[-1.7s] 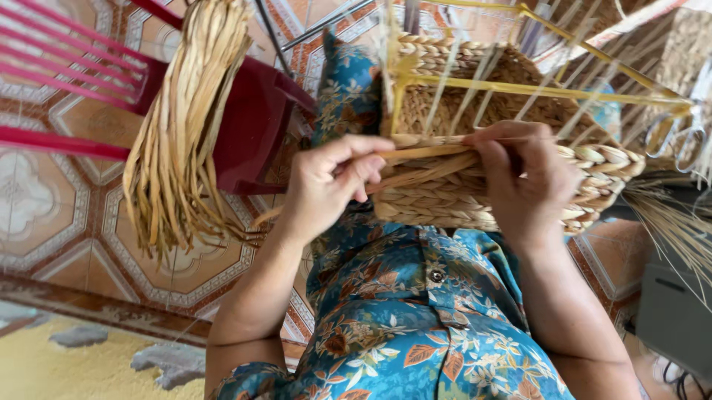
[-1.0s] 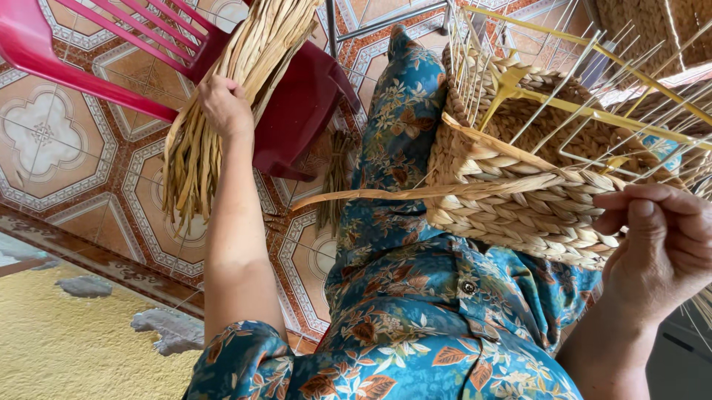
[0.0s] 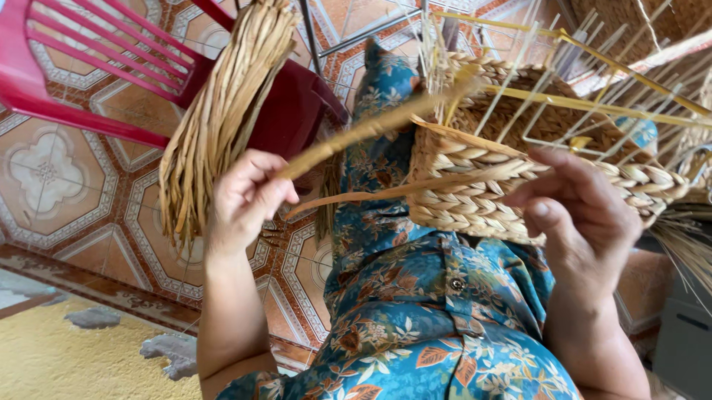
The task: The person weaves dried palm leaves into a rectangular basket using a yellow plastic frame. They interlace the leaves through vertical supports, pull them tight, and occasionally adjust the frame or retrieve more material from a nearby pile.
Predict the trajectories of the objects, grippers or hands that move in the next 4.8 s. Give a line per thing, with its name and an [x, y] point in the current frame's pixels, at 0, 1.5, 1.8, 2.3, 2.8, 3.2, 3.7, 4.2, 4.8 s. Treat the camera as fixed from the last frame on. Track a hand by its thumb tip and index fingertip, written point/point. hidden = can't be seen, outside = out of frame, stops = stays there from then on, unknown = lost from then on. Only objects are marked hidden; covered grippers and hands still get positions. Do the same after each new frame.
woven basket with yellow frame: [540, 136] [571, 152] [566, 151] [570, 152] [568, 152] [561, 151] [567, 148] stops
dried palm leaf strip: [362, 131] [383, 199] [376, 201] [354, 182] [329, 160] [411, 61] [348, 130] [359, 130] [348, 128]
dried palm leaf strip: [406, 190] [349, 173] [347, 180] [345, 192] [330, 192] [319, 193] [308, 199] [325, 204] [374, 148]
left hand: [280, 179]/[280, 170] [515, 174]/[519, 161] [507, 179]/[509, 159] [497, 204]/[521, 157] [472, 168]/[475, 149] [489, 156]/[487, 153] [454, 165]/[449, 144] [456, 178]/[465, 159] [478, 185]/[466, 152]
right hand: [538, 200]/[545, 160] [536, 192]/[550, 191] [526, 194]/[543, 193] [541, 148]/[548, 158] [499, 175]/[511, 154] [512, 151]/[523, 148] [506, 156]/[507, 151] [520, 147]/[531, 147] [484, 149]/[495, 136]

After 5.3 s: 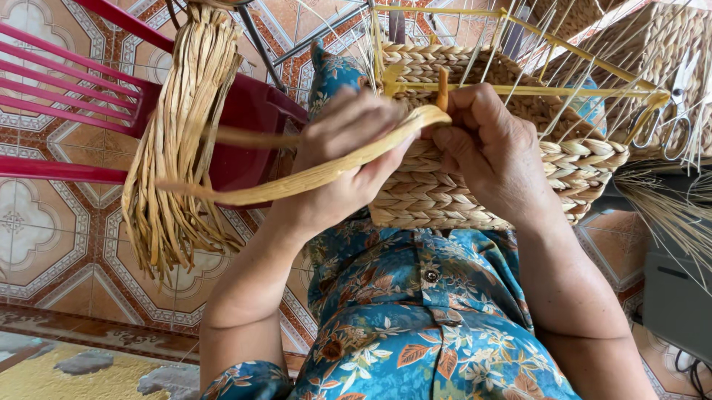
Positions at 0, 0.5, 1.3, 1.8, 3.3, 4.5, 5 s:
dried palm leaf strip: [278, 140] [268, 185] [291, 158] [273, 156] [419, 85] [285, 109] [301, 132]
dried palm leaf strip: [317, 176] [272, 141] [281, 101] [287, 73] [370, 166] [370, 166] [348, 163]
left hand: [406, 139]/[405, 132] [389, 156]/[371, 122] [364, 159]/[365, 147] [381, 167]/[366, 139] [337, 107]/[349, 108] [412, 83]/[393, 67] [380, 166]/[365, 150]
right hand: [439, 128]/[444, 112] [412, 141]/[411, 135] [423, 150]/[422, 129] [401, 133]/[405, 120] [582, 137]/[575, 137] [571, 147]/[569, 144] [404, 137]/[398, 123]

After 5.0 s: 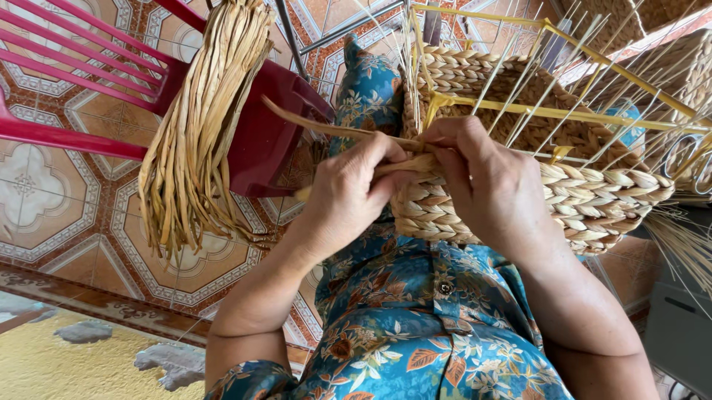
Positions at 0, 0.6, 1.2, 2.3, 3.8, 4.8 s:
woven basket with yellow frame: [532, 139] [550, 145] [548, 154] [473, 122] [465, 119] [462, 117]
dried palm leaf strip: [339, 131] [407, 127] [595, 171] [530, 164] [446, 125] [374, 169]
dried palm leaf strip: [389, 169] [491, 157] [595, 144] [554, 155] [554, 175] [610, 117]
left hand: [412, 173]/[399, 155] [424, 137]/[420, 134] [351, 48]/[341, 30] [508, 171]/[518, 139] [527, 152]/[533, 144] [569, 148]/[573, 132]
right hand: [442, 147]/[439, 132] [429, 144]/[442, 137] outside [600, 159]/[612, 145] [589, 148]/[599, 150] [584, 144]/[595, 144]

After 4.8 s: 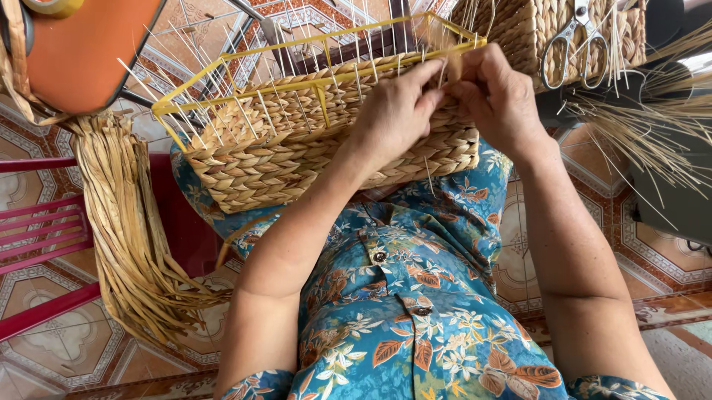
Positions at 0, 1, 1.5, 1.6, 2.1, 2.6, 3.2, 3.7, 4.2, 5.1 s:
dried palm leaf strip: [261, 222] [305, 212] [266, 165] [271, 153] [343, 132] [333, 142] [289, 140] [252, 216] [292, 192] [287, 210]
dried palm leaf strip: [445, 56] hidden hidden hidden [381, 178] [401, 161] [400, 158] [409, 113] [418, 63] hidden
left hand: [444, 91]/[442, 71] [411, 139]/[400, 93] [394, 104]/[382, 90] [410, 106]/[391, 88] [427, 92]/[422, 90] [395, 125]/[354, 75] [332, 136]/[301, 101] [385, 110]/[381, 101] [406, 90]/[403, 75] [363, 129]/[374, 99]
right hand: [455, 81]/[465, 74] [445, 75]/[459, 67] [425, 101]/[426, 89] [430, 92]/[433, 86] [447, 78]/[445, 73] [423, 88]/[417, 88] [423, 76]/[430, 73] [409, 109]/[407, 89] [419, 86]/[421, 78] [419, 74]/[419, 71]

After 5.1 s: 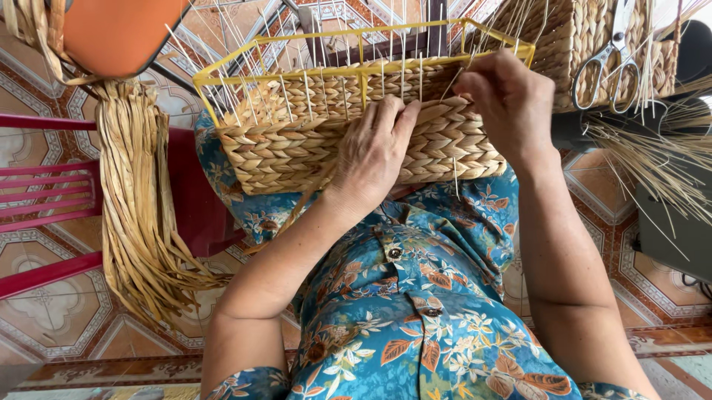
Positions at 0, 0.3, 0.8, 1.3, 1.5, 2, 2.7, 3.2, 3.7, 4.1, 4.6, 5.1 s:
woven basket with yellow frame: [365, 107] [364, 105] [364, 104] [367, 104] [367, 105] [368, 105] [371, 105] [374, 106] [377, 106] [381, 96] [374, 104] [374, 104]
dried palm leaf strip: [306, 198] [310, 171] [316, 126] [328, 120] [385, 120] hidden hidden [387, 124] [324, 183] stops
dried palm leaf strip: hidden hidden hidden hidden hidden hidden hidden hidden hidden hidden [114, 126] [293, 171]
left hand: [396, 127]/[412, 98] [394, 108]/[393, 98] [416, 92]/[417, 86] [397, 125]/[386, 101] [370, 123]/[355, 123] [398, 126]/[392, 116] [414, 106]/[412, 101] [375, 116]/[364, 118] [169, 150]/[159, 142] [157, 171]/[144, 172] [127, 170]/[118, 160] [314, 170]/[326, 150]
right hand: [460, 79]/[461, 75] [423, 109]/[421, 94] [434, 92]/[437, 82] [430, 95]/[423, 95] [427, 93]/[432, 90] [434, 100]/[433, 91] [419, 93]/[419, 89] [410, 97]/[417, 93] [474, 98]/[470, 101] [485, 108]/[480, 107] [475, 115]/[472, 115] [444, 148]/[448, 136]

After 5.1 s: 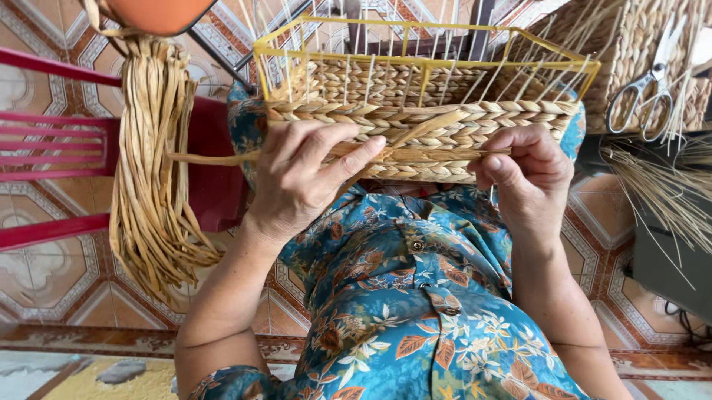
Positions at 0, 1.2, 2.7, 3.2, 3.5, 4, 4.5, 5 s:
dried palm leaf strip: [412, 133] hidden [272, 84] [466, 120] [281, 100] [319, 117] [296, 117] [352, 209]
dried palm leaf strip: [339, 156] [323, 143] [311, 149] [299, 188] [301, 199] [293, 172] [319, 47] outside
left hand: [362, 157]/[384, 138] [450, 118]/[450, 104] [443, 111]/[425, 105] [448, 124]/[451, 110] [395, 110]/[387, 106] [407, 120]/[419, 98] [421, 124]/[410, 111] [409, 108]/[414, 86]
right hand: [490, 155]/[495, 144] [470, 129]/[482, 125] [449, 96]/[453, 90] [449, 88]/[449, 95] [444, 101]/[448, 97] [463, 86]/[465, 83] [428, 100]/[436, 90] [437, 94]/[442, 83]

